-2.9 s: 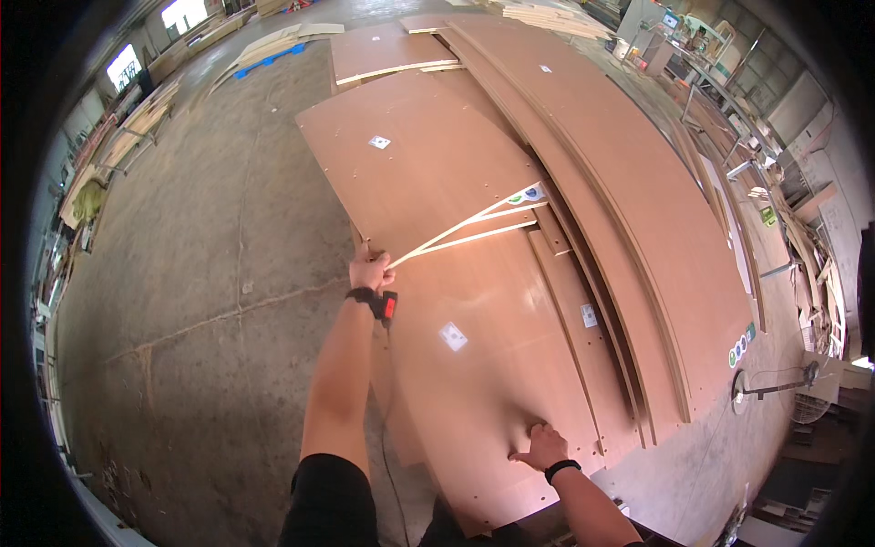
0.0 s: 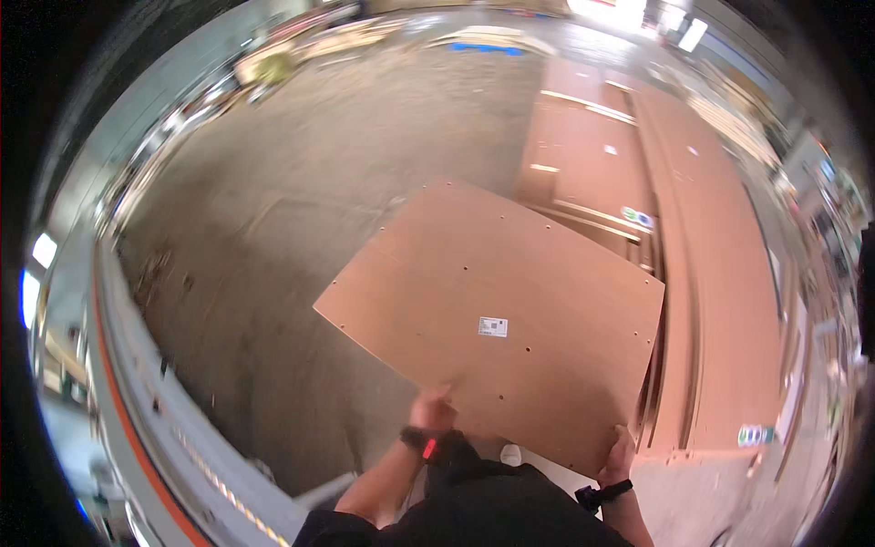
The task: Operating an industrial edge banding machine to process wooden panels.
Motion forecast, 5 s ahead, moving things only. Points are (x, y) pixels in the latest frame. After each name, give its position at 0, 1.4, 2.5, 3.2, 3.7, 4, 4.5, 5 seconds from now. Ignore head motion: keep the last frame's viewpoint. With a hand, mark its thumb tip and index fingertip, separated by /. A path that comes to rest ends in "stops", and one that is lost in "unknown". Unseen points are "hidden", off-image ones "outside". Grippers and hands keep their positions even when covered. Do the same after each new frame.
large brown drilled panel: (499, 321) outside (224, 487) (224, 487) (224, 487) (224, 487) hidden hidden
left hand: (444, 380)/(449, 378) outside outside (417, 500)/(422, 493) (417, 444)/(420, 441) (375, 420)/(375, 419) (341, 349)/(344, 351) (340, 288)/(341, 293)
right hand: (619, 424)/(611, 421) (424, 525)/(422, 506) (399, 518)/(403, 500) (513, 439)/(516, 442) (537, 395)/(540, 392) (506, 376)/(523, 367) (504, 364)/(527, 368) (484, 241)/(487, 248)

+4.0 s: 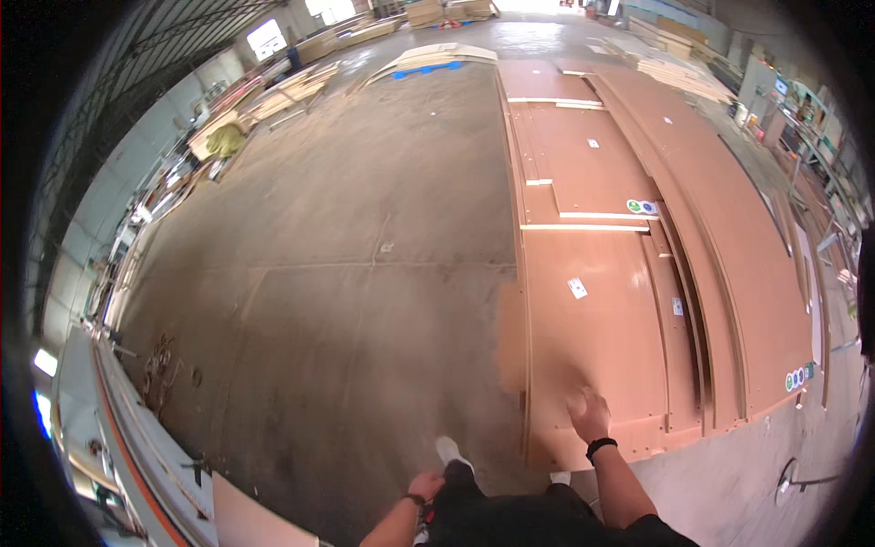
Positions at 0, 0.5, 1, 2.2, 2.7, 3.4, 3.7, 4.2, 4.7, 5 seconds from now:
wide brown panel with white label: (541, 82) (541, 82) (541, 82) (528, 70) (539, 76) (545, 83) (542, 87) (547, 124) (566, 145) (573, 149)
left hand: (442, 477)/(441, 475) (386, 414)/(389, 414) (368, 351)/(370, 356) (409, 156)/(411, 157) (450, 126)/(452, 128) (508, 76)/(509, 70) (504, 84)/(506, 75) (497, 109)/(508, 105) (504, 136)/(520, 140) (508, 140)/(524, 147)
right hand: (569, 403)/(581, 389) (563, 392)/(585, 389) (510, 272)/(513, 277) (517, 109)/(512, 115) (520, 112)/(514, 119) (513, 115)/(508, 118) (503, 123)/(500, 129) (490, 217)/(493, 224) (510, 176)/(506, 178) (518, 186)/(514, 186)

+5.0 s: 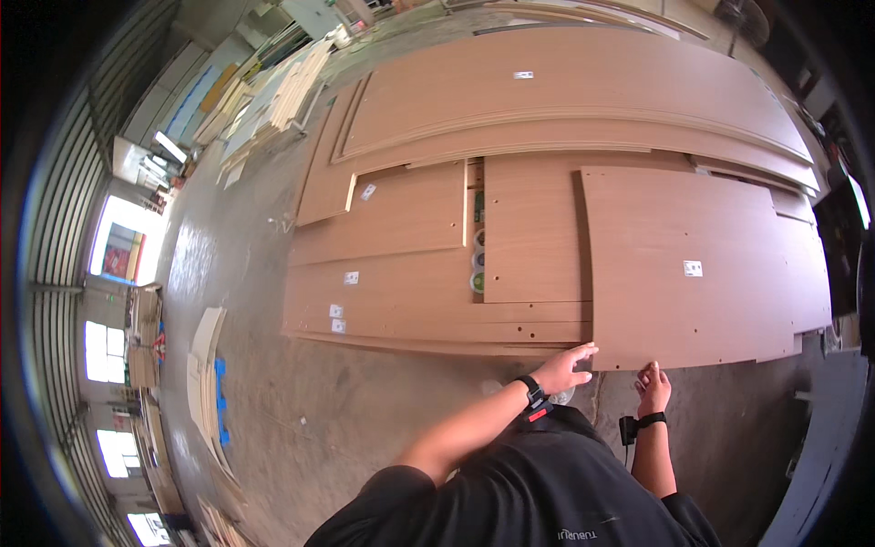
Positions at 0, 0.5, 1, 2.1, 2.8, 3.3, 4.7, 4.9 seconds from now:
narrow brown panel with white label: (328, 171) (328, 171) (328, 171) (333, 165) (323, 207) (349, 232) (575, 263) (634, 259)
left hand: (589, 373)/(596, 345) (447, 342)/(449, 335) (318, 269)/(309, 262) (318, 220)/(328, 226) (310, 294)/(315, 300) (369, 342)/(385, 344) (486, 277)/(490, 275) (580, 307)/(587, 312)
right hand: (656, 359)/(649, 365) (569, 357)/(567, 368) (474, 248)/(497, 237) (468, 250)/(494, 236) (460, 248)/(486, 235) (397, 343)/(401, 351) (712, 373)/(696, 339) (708, 332)/(697, 318)

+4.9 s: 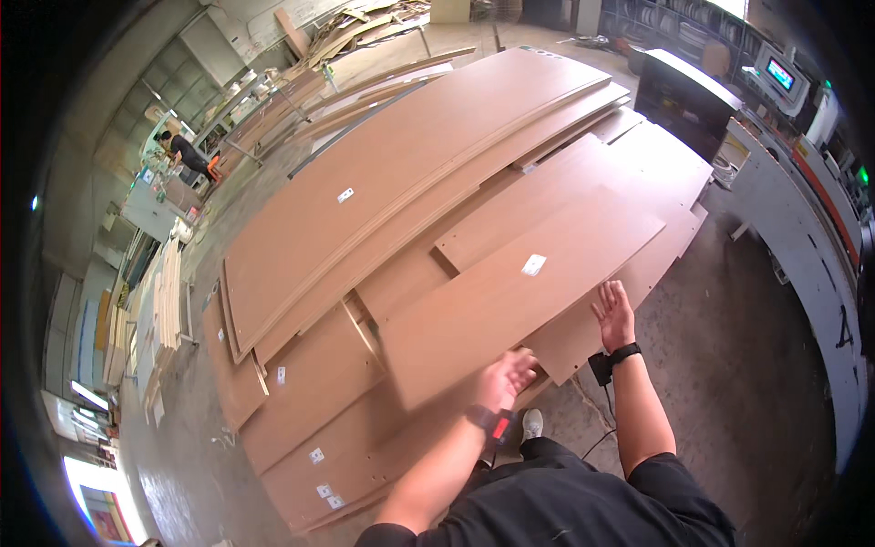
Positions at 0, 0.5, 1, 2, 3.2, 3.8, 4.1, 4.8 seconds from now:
narrow brown panel with white label: (526, 280) (577, 242) (521, 186) stops
brown panel with green logo sticker: (232, 362) (232, 362) (232, 362) (244, 403) (414, 369) (536, 264) (530, 249) (542, 243)
left hand: (512, 351)/(520, 350) (440, 431)/(448, 427) (349, 488)/(358, 487) (298, 519)/(300, 515) (382, 418)/(384, 411) (499, 384)/(508, 380) (310, 407)/(315, 410) (262, 378)/(267, 384)
right hand: (624, 282)/(608, 279) (542, 324)/(554, 303) (300, 414)/(308, 419) (308, 445)/(310, 449) (610, 367)/(561, 354) (541, 330)/(553, 298) (523, 340)/(534, 313) (445, 412)/(446, 396)

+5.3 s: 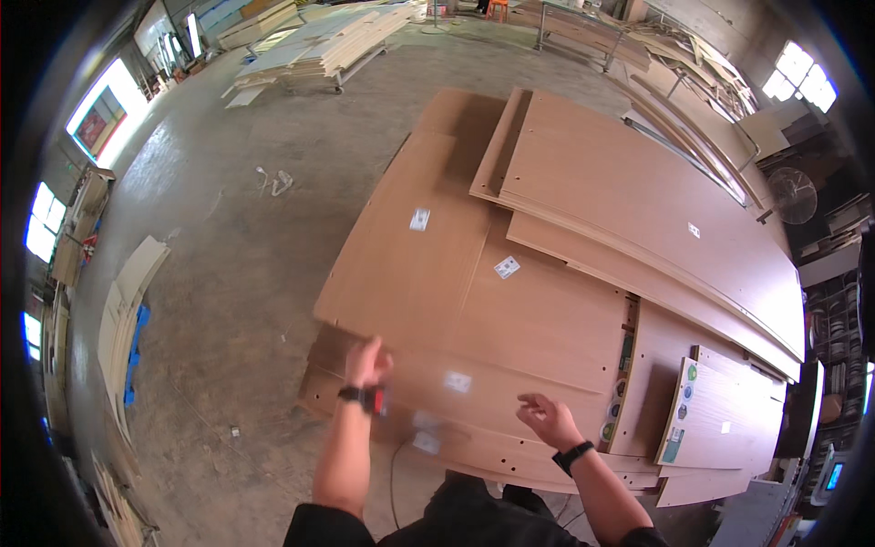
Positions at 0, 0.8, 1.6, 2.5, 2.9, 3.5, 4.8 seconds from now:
medium brown panel with edge holes: (407, 239) (436, 415) (749, 543) outside (787, 523) (798, 504) (793, 479)
left hand: (376, 334)/(377, 339) (330, 504)/(337, 488) (675, 537)/(677, 523) (765, 501)/(762, 503) (797, 482)/(792, 483) (807, 456)/(803, 462) (822, 457)/(826, 456)
right hand: (522, 411)/(525, 397) (485, 434)/(471, 421) outside outside outside outside (779, 479)/(773, 478)

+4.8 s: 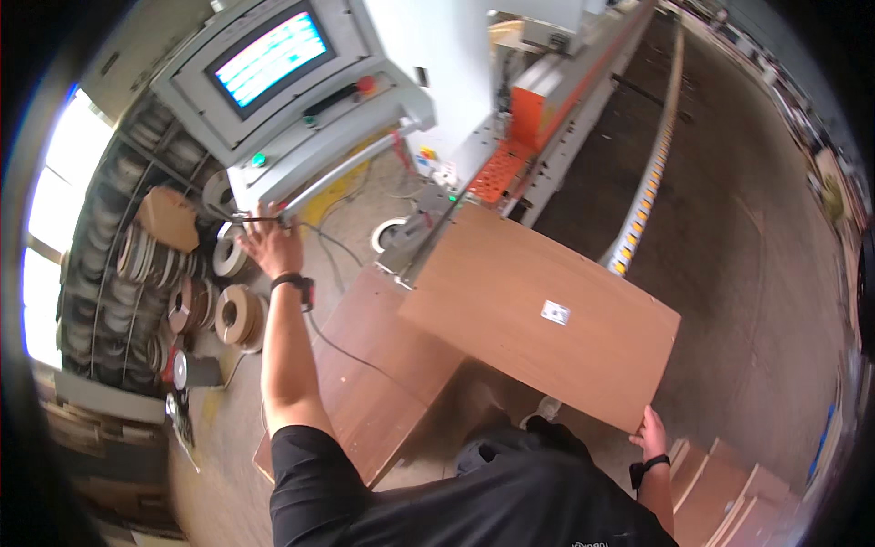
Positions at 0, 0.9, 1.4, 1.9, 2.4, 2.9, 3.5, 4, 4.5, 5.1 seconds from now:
brown panel with green logo sticker: (723, 544) (723, 544) (723, 544) (723, 544) (723, 544) (723, 544) (723, 544) (723, 544) (723, 544) (745, 524)
medium brown panel with edge holes: (544, 315) (571, 336) (571, 332) (550, 325) (563, 290) (601, 231) (647, 189) stops
air blow gun with long nozzle: (271, 222) (425, 444) (455, 410) (448, 391) (494, 348) (539, 275) (337, 190) hidden hidden hidden
left hand: (292, 215)/(270, 200) (437, 457)/(422, 449) (471, 413)/(461, 421) (466, 399)/(460, 400) (509, 351)/(510, 342) (552, 282)/(542, 268) (346, 196)/(339, 190) (319, 218)/(322, 220) (585, 348)/(586, 341) (618, 450)/(612, 447)
right hand: (651, 404)/(642, 404) (649, 392)/(638, 392) (657, 392)/(646, 393) (626, 394)/(614, 391) (636, 370)/(623, 367) (660, 306)/(646, 307) (658, 366)/(652, 367) (612, 468)/(605, 469) (644, 501)/(638, 498) outside

